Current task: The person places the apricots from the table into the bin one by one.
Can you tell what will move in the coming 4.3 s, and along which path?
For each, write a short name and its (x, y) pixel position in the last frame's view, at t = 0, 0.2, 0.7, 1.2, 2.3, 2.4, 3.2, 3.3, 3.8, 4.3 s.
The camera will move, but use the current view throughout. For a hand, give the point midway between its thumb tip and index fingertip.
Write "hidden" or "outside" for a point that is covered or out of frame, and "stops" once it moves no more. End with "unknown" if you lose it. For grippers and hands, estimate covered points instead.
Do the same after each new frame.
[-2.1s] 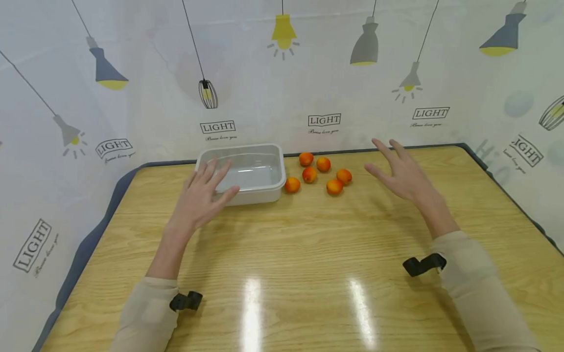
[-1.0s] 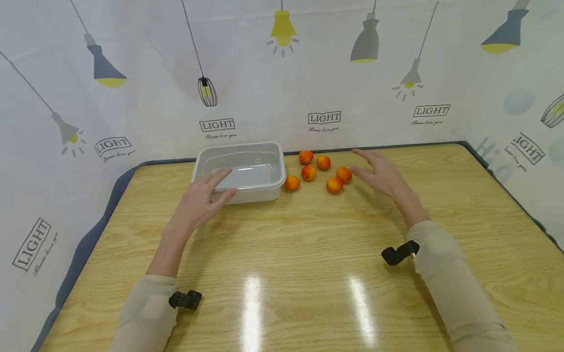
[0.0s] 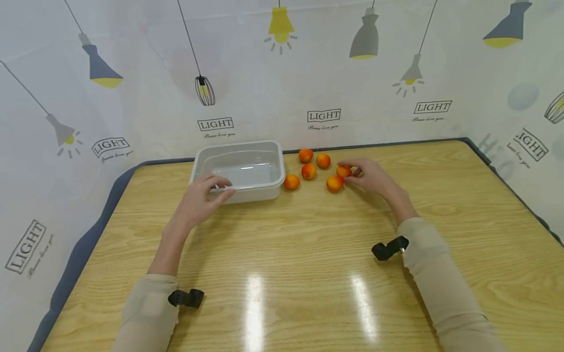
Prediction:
orange-red apricot: (344, 172) (344, 171) (344, 165) (337, 154) (307, 145) (306, 145) (281, 152) (280, 154) (274, 160) (251, 184)
right hand: (339, 172) (340, 172) (341, 166) (334, 157) (307, 147) (306, 147) (282, 154) (281, 156) (275, 163) (276, 163)

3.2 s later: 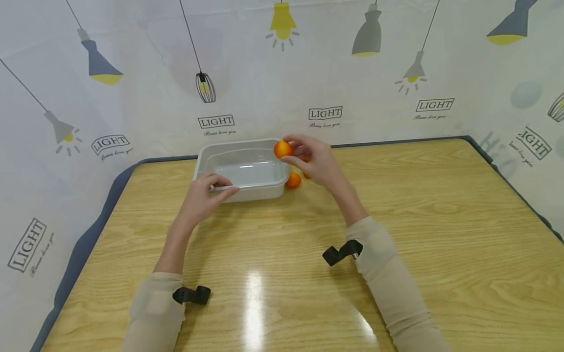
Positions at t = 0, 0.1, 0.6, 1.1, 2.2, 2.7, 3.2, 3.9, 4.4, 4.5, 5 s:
orange-red apricot: (283, 150) (281, 152) (274, 159) (234, 185) stops
right hand: (284, 152) (283, 154) (277, 161) (278, 161) (285, 160) (294, 160) (304, 161) (315, 164) (323, 170) (325, 171) (331, 175)

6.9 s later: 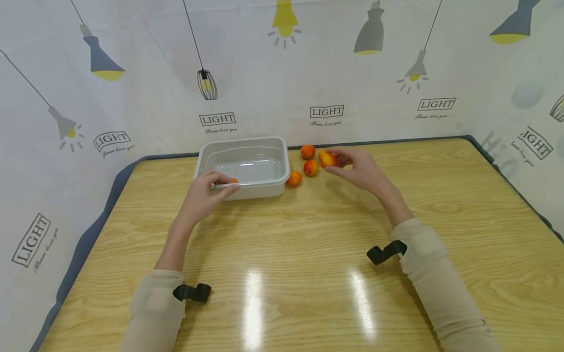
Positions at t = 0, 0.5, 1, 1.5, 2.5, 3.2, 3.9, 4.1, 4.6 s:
orange-red apricot: (328, 160) (322, 153) (310, 152) (300, 151) (282, 150) (275, 155) (220, 169) stops
right hand: (324, 162) (318, 155) (308, 155) (299, 153) (282, 153) (274, 157) (272, 159) (273, 158) (278, 151)

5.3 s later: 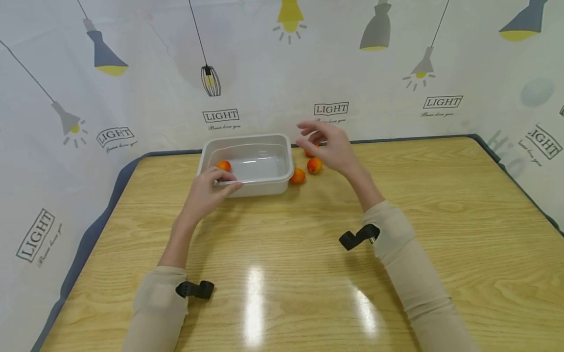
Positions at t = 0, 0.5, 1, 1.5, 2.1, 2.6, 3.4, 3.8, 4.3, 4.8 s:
orange-red apricot: (330, 155) (330, 155) (330, 155) (330, 155) (330, 155) (330, 155) (329, 154) (329, 154) (330, 148) (324, 144)
right hand: (298, 137) (307, 133) (313, 129) (319, 130) (323, 136) (326, 143) (324, 154) (326, 154) (326, 148) (321, 144)

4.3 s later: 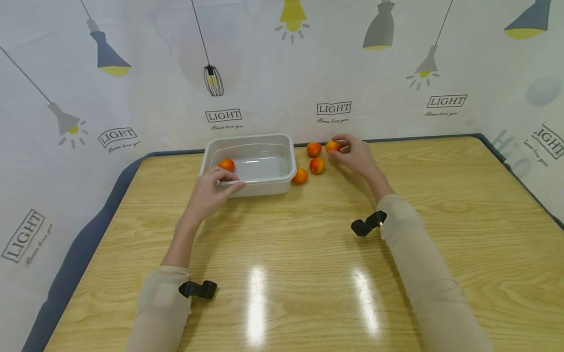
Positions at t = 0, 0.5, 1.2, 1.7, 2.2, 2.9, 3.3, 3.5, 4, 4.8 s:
orange-red apricot: (333, 148) (327, 144) (311, 138) (301, 139) (292, 144) (278, 154) (275, 157) (241, 170) stops
right hand: (329, 148) (323, 144) (309, 139) (298, 142) (292, 146) (277, 156) (275, 158) (275, 158) (280, 153) (299, 143)

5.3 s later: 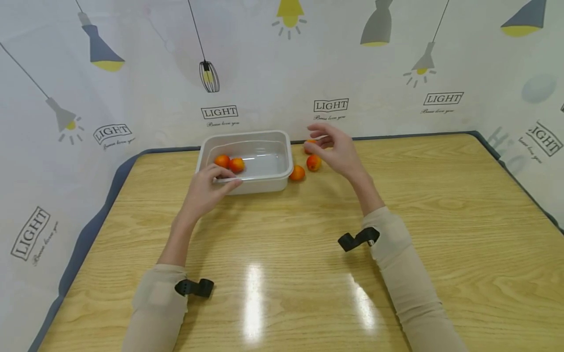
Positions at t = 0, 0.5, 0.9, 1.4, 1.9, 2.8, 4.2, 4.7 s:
orange-red apricot: (314, 162) (314, 162) (314, 162) (314, 162) (313, 162) (312, 155) (289, 143) (278, 149)
right hand: (307, 140) (313, 143) (315, 149) (313, 158) (310, 163) (311, 156) (289, 145) (278, 152)

